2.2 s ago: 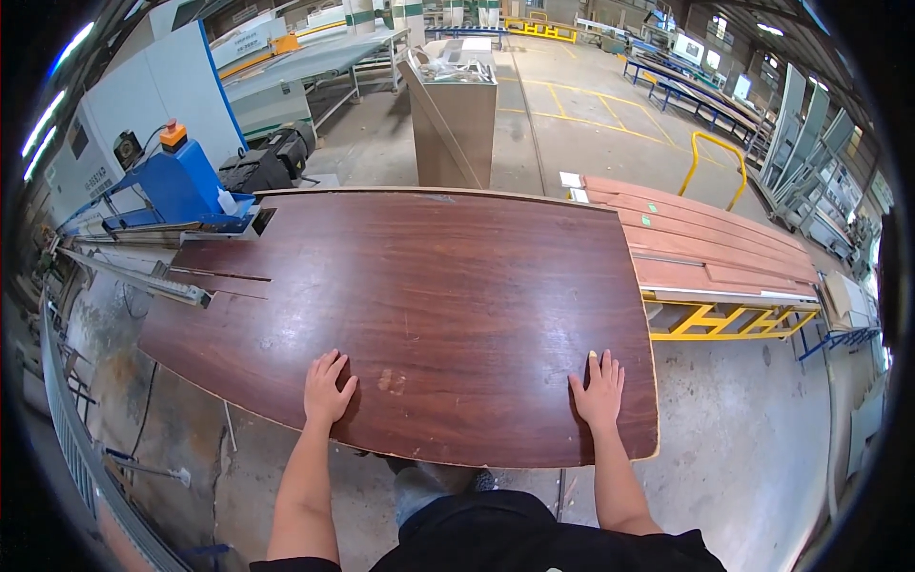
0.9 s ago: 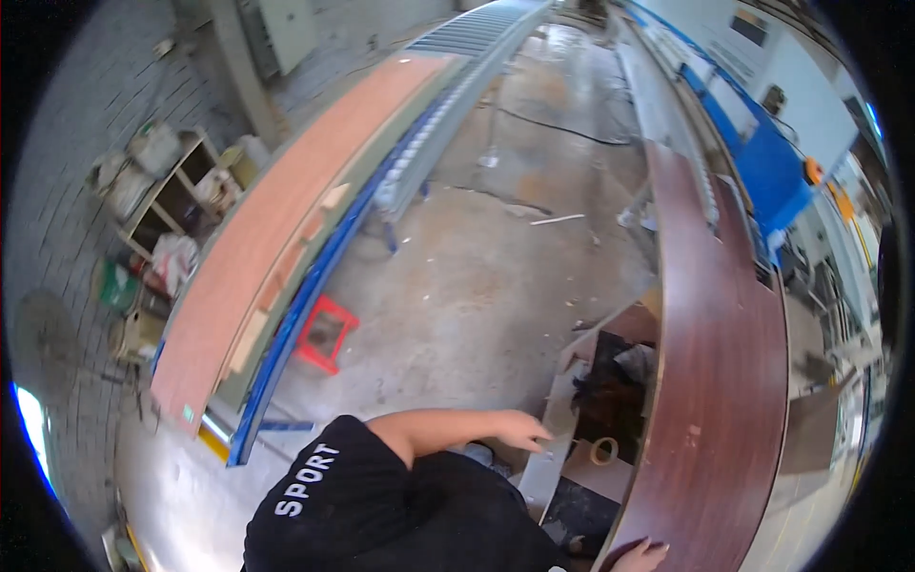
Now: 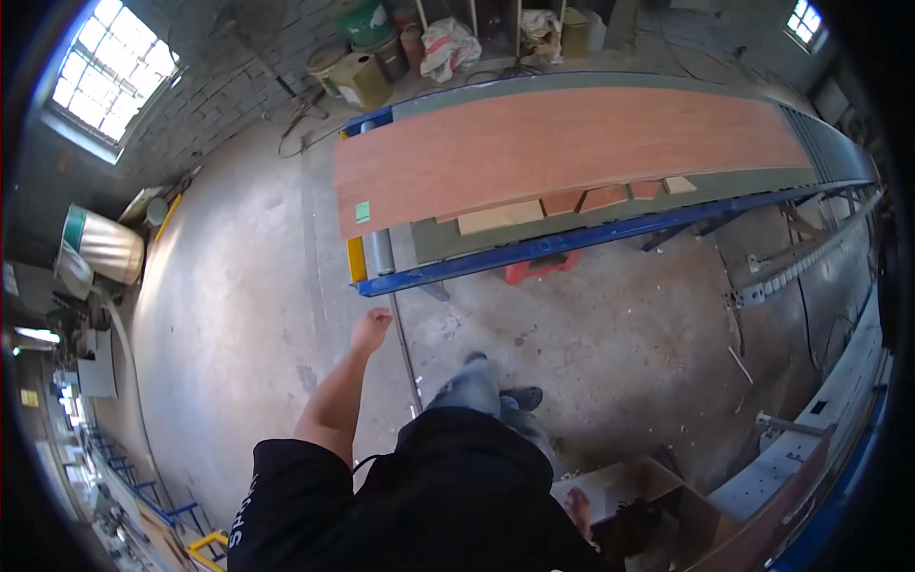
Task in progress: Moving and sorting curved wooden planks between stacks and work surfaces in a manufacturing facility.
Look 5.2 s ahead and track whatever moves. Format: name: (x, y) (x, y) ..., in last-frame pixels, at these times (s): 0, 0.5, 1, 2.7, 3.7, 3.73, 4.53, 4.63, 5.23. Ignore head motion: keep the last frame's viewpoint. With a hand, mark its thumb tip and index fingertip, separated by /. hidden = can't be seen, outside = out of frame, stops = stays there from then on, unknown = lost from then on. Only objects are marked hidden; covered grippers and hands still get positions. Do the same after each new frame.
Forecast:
left hand: (390, 316)/(385, 311) (348, 267)/(341, 259) (351, 252)/(343, 250) (360, 243)/(364, 239) (373, 239)/(380, 241) (374, 240)/(382, 242) (396, 271)/(397, 276) (396, 273)/(396, 278) (414, 270)/(410, 273)
right hand: (572, 489)/(570, 486) (595, 431)/(597, 428) (556, 411)/(556, 415) (489, 411)/(496, 417) (490, 404)/(495, 411) (489, 404)/(494, 411) (482, 406)/(487, 411) (481, 405)/(486, 411) (452, 431)/(456, 438)

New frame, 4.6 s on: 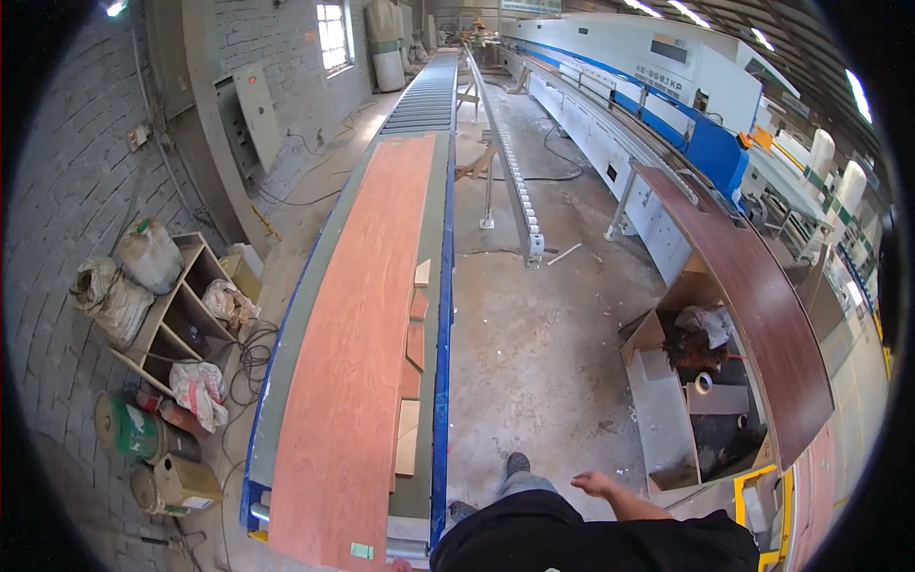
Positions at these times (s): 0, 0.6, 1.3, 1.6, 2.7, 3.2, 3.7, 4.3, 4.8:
left hand: (424, 543)/(429, 543) (425, 527)/(428, 531) (582, 431)/(577, 435) (668, 384)/(669, 388) (741, 302)/(744, 307) (746, 317)/(751, 303) (754, 306)/(757, 292) (757, 306)/(759, 293) unknown
right hand: (569, 484)/(573, 481) (589, 507)/(595, 506) (645, 443)/(642, 442) (683, 409)/(686, 386) (737, 317)/(749, 305) (772, 343)/(772, 345) (774, 318)/(775, 321) stops

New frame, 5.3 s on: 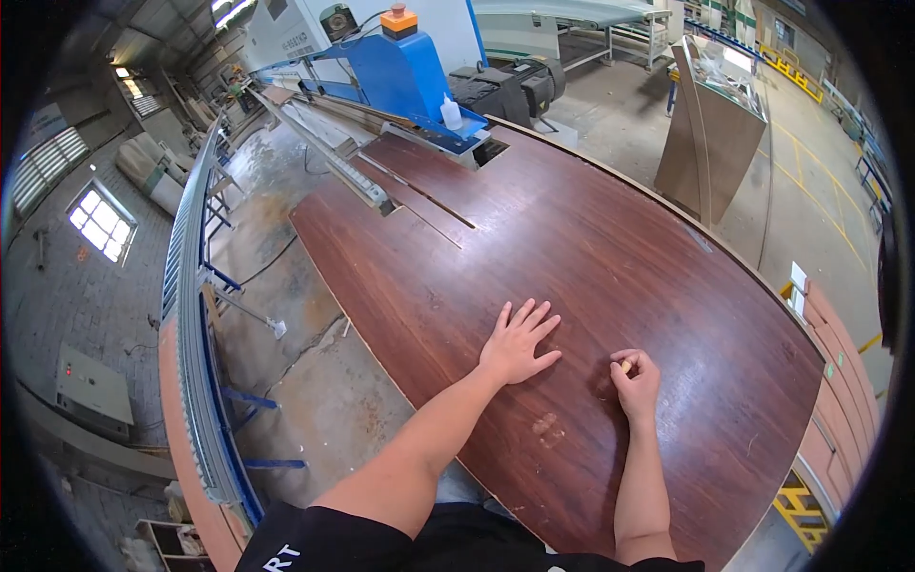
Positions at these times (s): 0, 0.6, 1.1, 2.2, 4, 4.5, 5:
right hand: (615, 364)/(624, 371) (612, 366)/(620, 373) (605, 366)/(610, 368) (611, 362)/(617, 367) (603, 367)/(610, 368) stops

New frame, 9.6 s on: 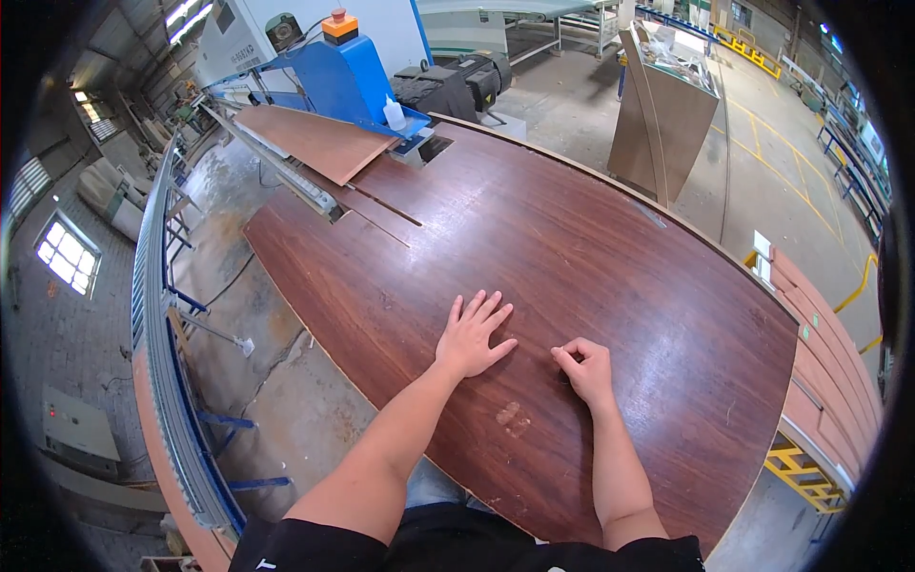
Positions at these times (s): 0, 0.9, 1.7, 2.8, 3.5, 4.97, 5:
long reddish wooden plank: (316, 140) (316, 140) (316, 140) (316, 140) (469, 204) (544, 237) (546, 238)
right hand: (556, 351)/(562, 356) (556, 350)/(562, 355) (557, 349)/(559, 350) (617, 320)/(622, 313) (657, 227)/(663, 223) (680, 261)/(705, 253) (680, 261)/(705, 253)

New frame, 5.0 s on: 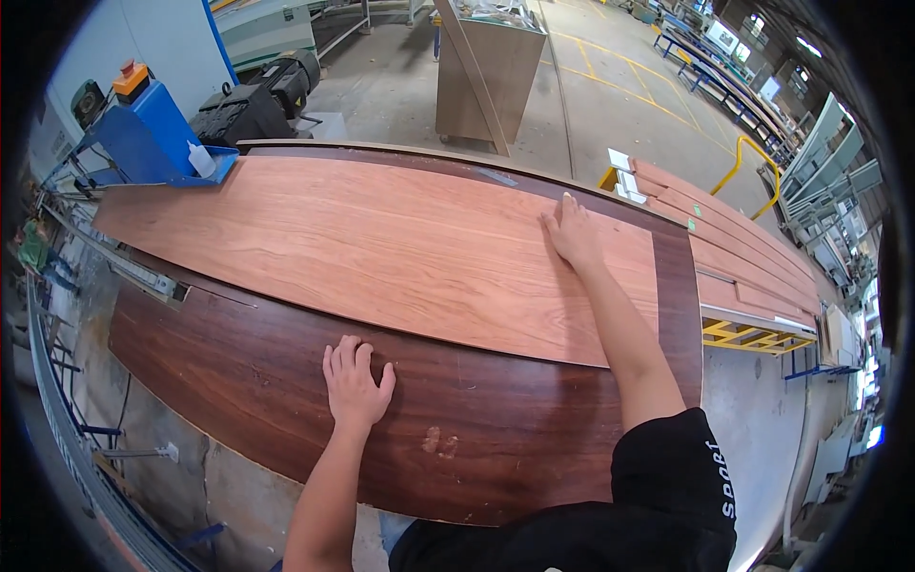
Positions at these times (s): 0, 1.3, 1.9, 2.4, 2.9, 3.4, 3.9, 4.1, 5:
long reddish wooden plank: (396, 246) (394, 256) (407, 253) (422, 254) (411, 252) (390, 253) (417, 250) (426, 253) (398, 333)
left hand: (387, 368)/(370, 347) (392, 364)/(374, 348) (395, 364)/(376, 346) (395, 364)/(375, 346) (395, 364)/(374, 346) (394, 364)/(373, 347) (397, 329)/(353, 323) (363, 312)/(353, 313) (370, 407)/(380, 420)
right hand: (548, 214)/(572, 196) (533, 216)/(546, 196) (519, 212)/(532, 189) (521, 210)/(535, 186) (513, 199)/(527, 178) (528, 197)/(536, 180) (527, 206)/(534, 186) (529, 207)/(534, 186) (534, 261)/(537, 238)

